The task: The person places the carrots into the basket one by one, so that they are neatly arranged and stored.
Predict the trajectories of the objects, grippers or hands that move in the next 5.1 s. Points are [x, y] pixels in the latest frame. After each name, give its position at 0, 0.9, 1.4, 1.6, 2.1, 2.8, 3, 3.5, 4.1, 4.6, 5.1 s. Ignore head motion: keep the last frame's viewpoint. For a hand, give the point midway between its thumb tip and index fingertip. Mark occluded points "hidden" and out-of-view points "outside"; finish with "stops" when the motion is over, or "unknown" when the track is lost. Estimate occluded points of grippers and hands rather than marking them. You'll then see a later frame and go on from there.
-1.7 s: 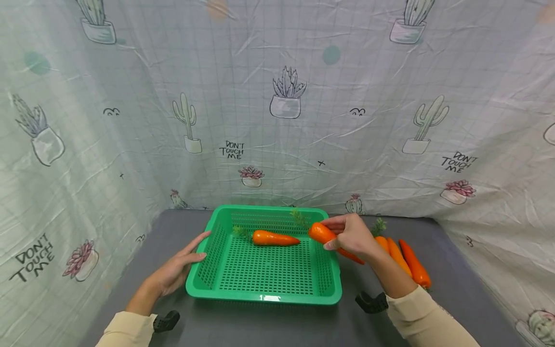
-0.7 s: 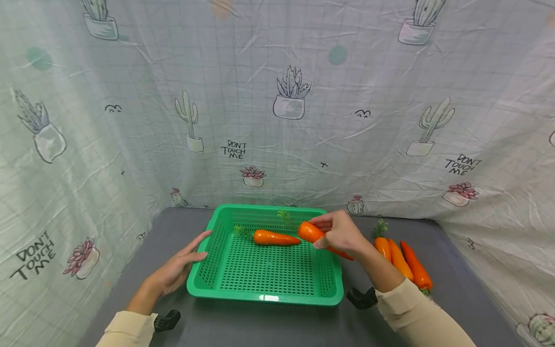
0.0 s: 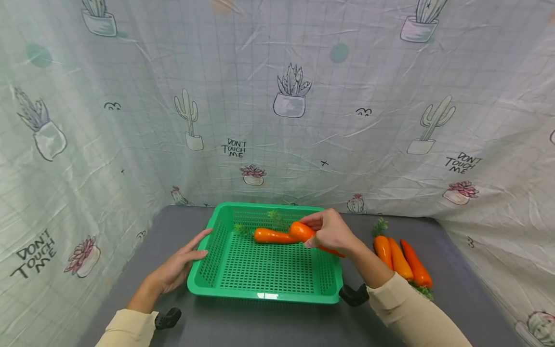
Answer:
orange carrot with green leaves: [314, 239] [304, 239] [300, 239] [296, 239] [292, 239] [284, 239] [282, 238] [280, 239] stops
right hand: [301, 236] [290, 238] [284, 238] [281, 239] [278, 238] [270, 238] [268, 239] stops

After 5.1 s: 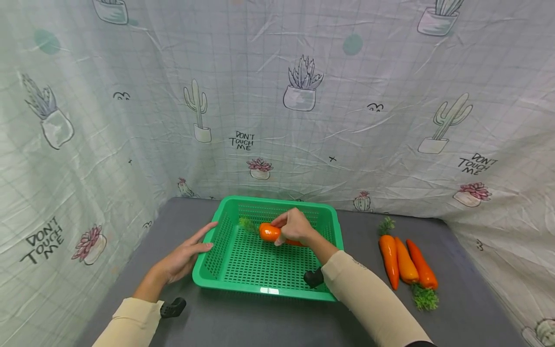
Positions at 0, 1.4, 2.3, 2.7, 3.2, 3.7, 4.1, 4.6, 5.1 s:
orange carrot with green leaves: [283, 236] [281, 240] stops
right hand: [271, 237] [270, 241] [270, 243] [271, 243] [275, 243] [277, 245] [278, 242] [279, 237] [285, 232]

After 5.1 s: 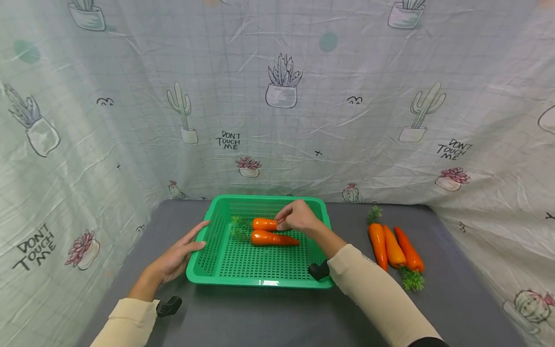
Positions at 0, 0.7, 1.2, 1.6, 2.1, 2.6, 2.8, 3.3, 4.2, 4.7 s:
right hand: [275, 227] [284, 223] [292, 221] [299, 217] [306, 216] [314, 215] [318, 215] [328, 216] [344, 217] [353, 218]

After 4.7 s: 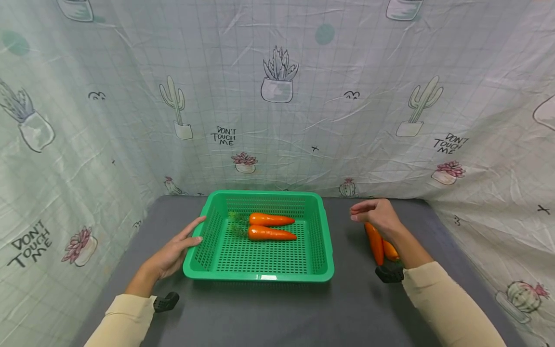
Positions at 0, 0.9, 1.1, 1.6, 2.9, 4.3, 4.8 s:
orange carrot with green leaves: [375, 243] [375, 243] [375, 243] [376, 242] [370, 239] [359, 233] [354, 231]
right hand: [350, 214] [368, 222] [372, 223] [373, 225] [363, 228] [351, 222] [346, 221]

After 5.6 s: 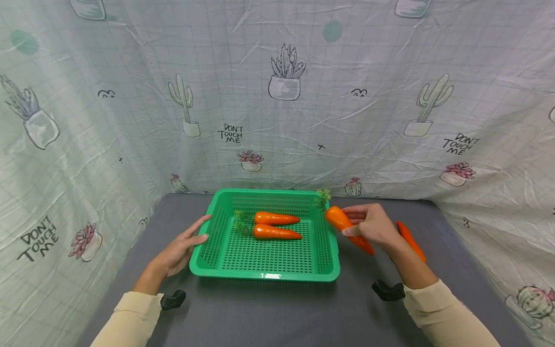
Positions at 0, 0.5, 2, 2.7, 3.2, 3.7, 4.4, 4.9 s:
orange carrot with green leaves: [349, 229] [340, 228] [312, 229] [300, 230] [295, 230] [288, 231] [283, 231] [280, 233]
right hand: [340, 222] [330, 221] [303, 224] [291, 228] [285, 228] [278, 229] [274, 230] [271, 232]

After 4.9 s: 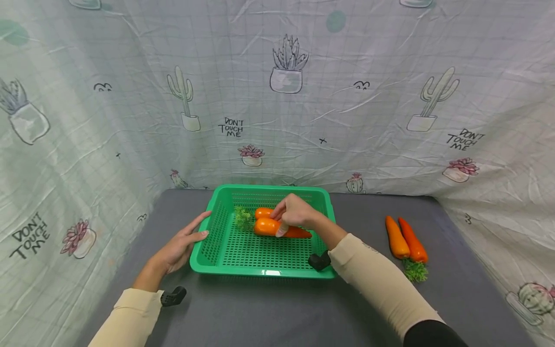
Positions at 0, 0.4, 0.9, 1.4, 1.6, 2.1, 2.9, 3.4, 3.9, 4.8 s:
orange carrot with green leaves: [281, 229] [280, 229] [280, 229] [280, 231] [280, 231] [280, 234] [278, 236] [277, 237] [277, 240] [276, 244]
right hand: [272, 228] [271, 229] [271, 229] [270, 230] [270, 231] [270, 234] [268, 236] [268, 238] [274, 242] [274, 239]

